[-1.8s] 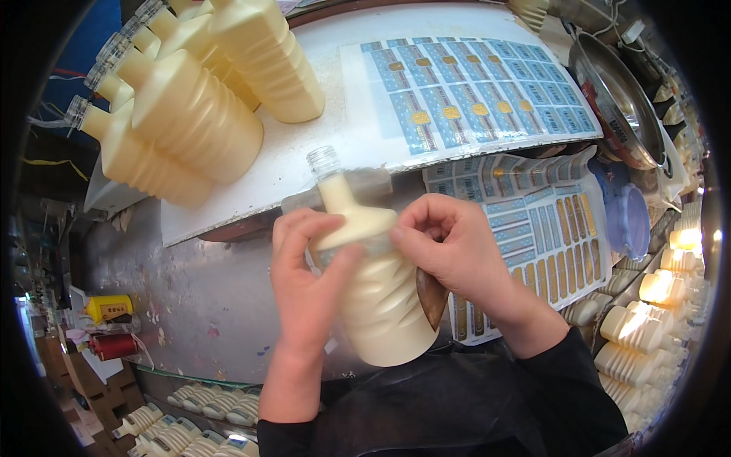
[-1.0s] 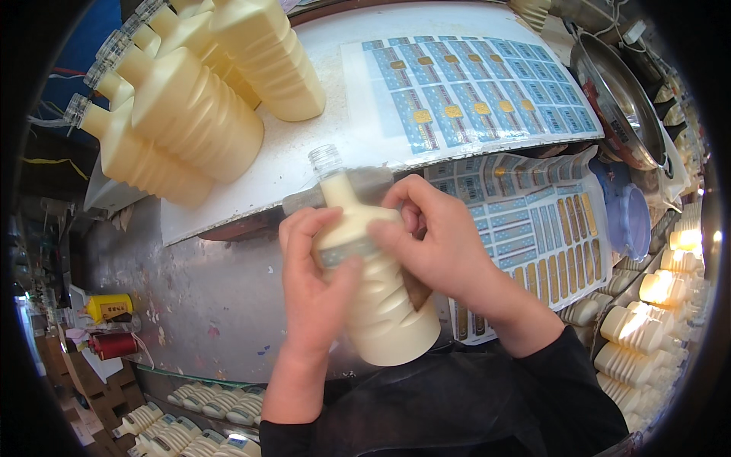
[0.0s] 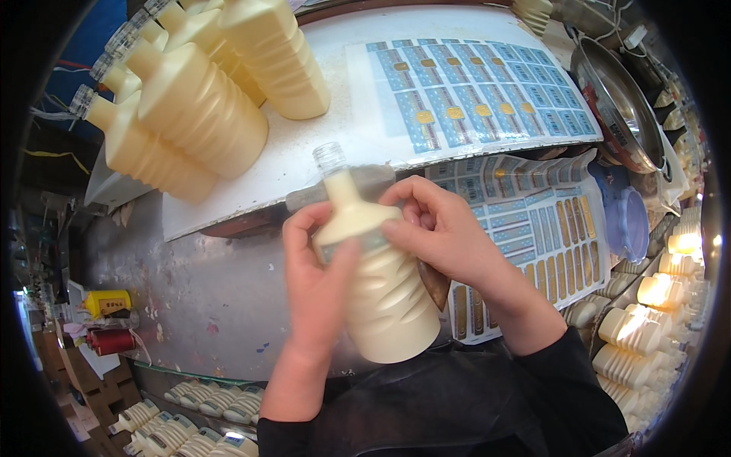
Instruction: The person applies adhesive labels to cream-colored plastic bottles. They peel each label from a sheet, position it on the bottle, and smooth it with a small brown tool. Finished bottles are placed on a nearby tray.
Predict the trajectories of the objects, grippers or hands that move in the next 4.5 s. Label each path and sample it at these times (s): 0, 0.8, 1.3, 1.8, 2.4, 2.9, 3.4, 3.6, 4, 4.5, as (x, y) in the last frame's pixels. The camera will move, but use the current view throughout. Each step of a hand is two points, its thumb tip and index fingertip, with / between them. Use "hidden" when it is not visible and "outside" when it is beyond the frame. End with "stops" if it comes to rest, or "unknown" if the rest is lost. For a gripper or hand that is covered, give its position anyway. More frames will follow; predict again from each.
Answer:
small brown scraper: (435, 286) (426, 290) (423, 290) (434, 294) (432, 283) (431, 284) (433, 281) (431, 284) (435, 254) (362, 189)
left hand: (354, 245)/(326, 206) (362, 244)/(323, 208) (361, 243)/(323, 213) (336, 240)/(323, 213) (359, 241)/(321, 215) (366, 240)/(324, 215) (366, 241)/(322, 215) unknown
right hand: (380, 232)/(387, 207) (380, 229)/(371, 212) (375, 230)/(369, 214) (374, 241)/(371, 207) (383, 218)/(364, 205) (380, 227)/(361, 210) (390, 215)/(367, 201) (389, 217)/(366, 209) (420, 193)/(391, 196) (372, 189)/(375, 146)

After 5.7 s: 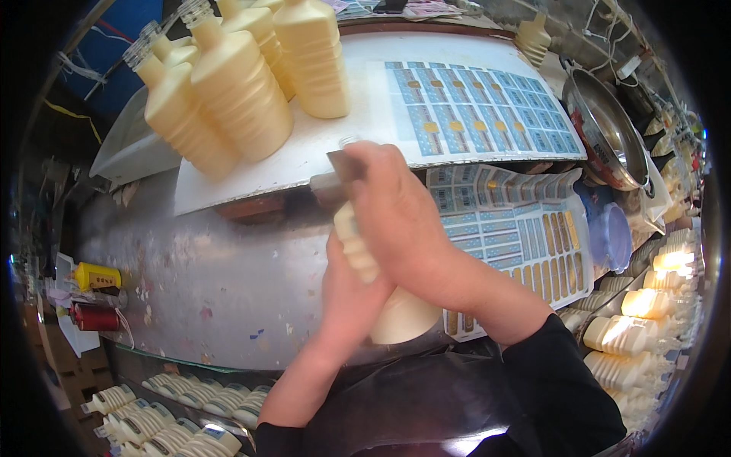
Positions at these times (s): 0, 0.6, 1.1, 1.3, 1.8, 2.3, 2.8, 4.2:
cream plastic bottle: (383, 265) (379, 255) (380, 254) (384, 271) (380, 254) (377, 249) (388, 248) (369, 247)
small brown scraper: (346, 169) (404, 173) (396, 163) (349, 158) (392, 163) (433, 201) (439, 247) (378, 211)
blue strip label: hidden (369, 220) (367, 215) (368, 215) (368, 213) (368, 209) (382, 212) hidden
left hand: (397, 259)/(353, 221) (347, 221)/(343, 211) (362, 253)/(322, 205) (383, 265)/(338, 216) (392, 268)/(331, 215) (385, 266)/(345, 228) (409, 269)/(349, 230) (375, 265)/(333, 224)
right hand: (361, 185)/(357, 150) (416, 168)/(419, 141) (407, 166)/(408, 141) (360, 172)/(363, 143) (409, 169)/(409, 142) (441, 173)/(428, 165) (422, 206)/(419, 230) (354, 265)/(343, 248)

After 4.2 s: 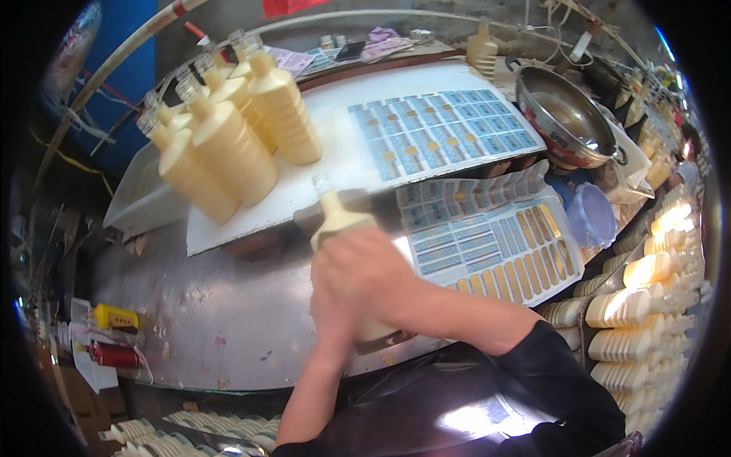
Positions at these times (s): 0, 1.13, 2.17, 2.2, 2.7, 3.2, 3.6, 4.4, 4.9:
small brown scraper: (348, 231) (489, 218) (431, 332) (431, 332) (426, 339) (422, 345) stops
blue strip label: hidden (334, 238) (343, 226) stops
small blue rectangular label: (498, 144) (498, 144) (380, 308) (373, 319) stops
left hand: (363, 283)/(322, 253) (366, 318)/(316, 281) (362, 327)/(328, 295) (361, 327)/(330, 295) (363, 309)/(331, 289) (366, 309)/(329, 289) (369, 310)/(328, 290) (366, 314)/(330, 290) (363, 314)/(329, 291)
right hand: (335, 278)/(324, 264) (489, 183)/(490, 168) (418, 304)/(406, 297) (409, 324)/(394, 318) (416, 329)/(400, 319) (388, 308)/(397, 270) stops

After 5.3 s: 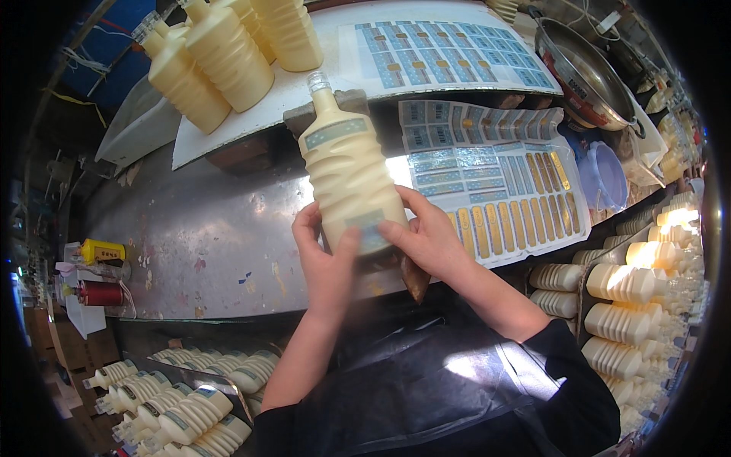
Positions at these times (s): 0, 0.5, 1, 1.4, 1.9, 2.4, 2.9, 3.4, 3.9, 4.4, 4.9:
cream plastic bottle: (349, 174) (350, 173) (350, 174) (349, 175) (350, 172) (349, 173) (349, 172) (340, 170) (335, 168) (353, 164) (352, 168)
small brown scraper: (415, 279) (415, 279) (408, 193) (367, 239) (389, 232) (384, 234) (409, 215) (341, 254) (438, 212) (448, 256) (455, 307)
left hand: (354, 230)/(318, 204) (356, 229)/(318, 204) (353, 228)/(317, 204) (319, 222)/(319, 202) (359, 222)/(319, 202) (330, 217)/(320, 200) (359, 237)/(315, 203) (338, 244)/(302, 215) (344, 246)/(317, 216) (367, 249)/(374, 225) (421, 256)/(415, 243)
right hand: (382, 226)/(388, 193) (385, 223)/(389, 192) (410, 202)/(405, 184) (383, 276)/(363, 255) (389, 233)/(399, 207) (385, 236)/(393, 214) (418, 209)/(417, 190) (346, 286)/(340, 274) (447, 201)/(441, 190) (442, 288)/(443, 273) (438, 256)/(426, 247)

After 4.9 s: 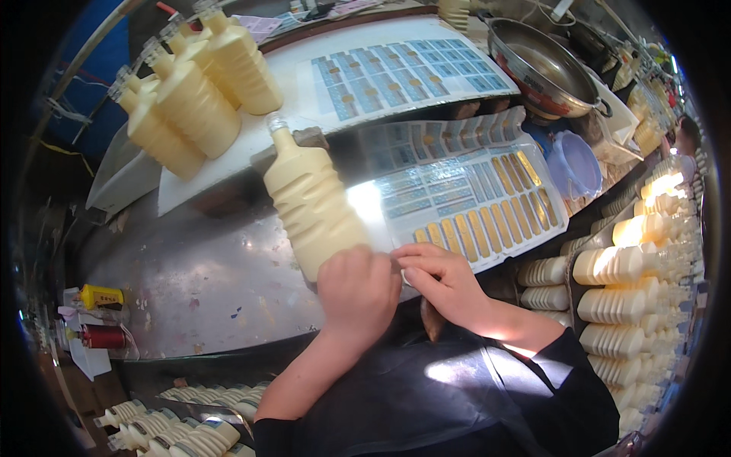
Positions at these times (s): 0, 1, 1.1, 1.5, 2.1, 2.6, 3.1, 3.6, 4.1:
small brown scraper: (432, 319) (356, 206) (355, 208) (348, 211) (348, 212) (348, 212) (359, 210) stops
gold strip label: (400, 264) (299, 176) stops
left hand: (393, 275)/(385, 263) (280, 190)/(277, 192) (279, 193)/(274, 191) (279, 179)/(275, 174) (284, 179)/(275, 173) stops
right hand: (408, 273)/(396, 265) (322, 159)/(328, 167) (321, 160)/(329, 168) (319, 162)/(328, 168) (319, 162)/(328, 169) (321, 163)/(328, 167) stops

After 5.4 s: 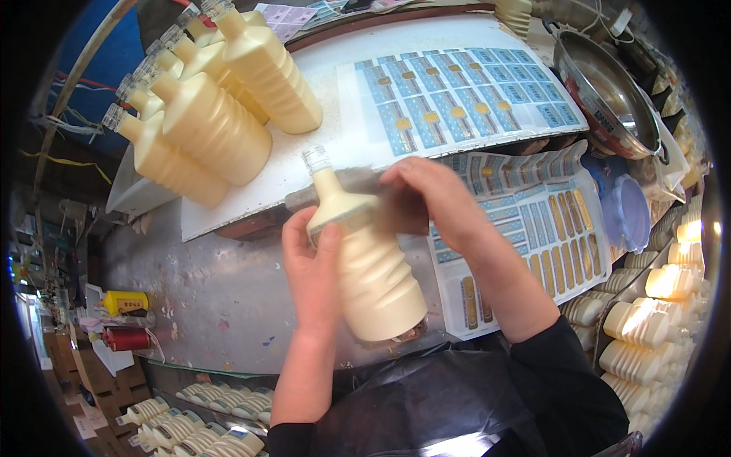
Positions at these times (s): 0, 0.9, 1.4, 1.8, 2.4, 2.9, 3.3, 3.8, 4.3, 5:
small brown scraper: (404, 209) (420, 255) (414, 262) (415, 263) (414, 259) (414, 259) (403, 266) (409, 258) (410, 261) (420, 263)
left hand: (328, 224)/(317, 209) (293, 234)/(321, 206) (315, 218)/(325, 214) (311, 218)/(325, 216) (324, 216)/(331, 214) (307, 223)/(337, 214) (316, 216)/(327, 212) (324, 214)/(328, 212) (319, 213)/(330, 214) (304, 238)/(329, 220)
right hand: (398, 173)/(384, 174) (379, 200)/(375, 190) (365, 211)/(368, 199) (366, 213)/(367, 199) (366, 202)/(363, 200) (368, 202)/(364, 200) (348, 219)/(378, 205) (364, 203)/(357, 208) (362, 201)/(360, 207) (382, 203)/(371, 196)

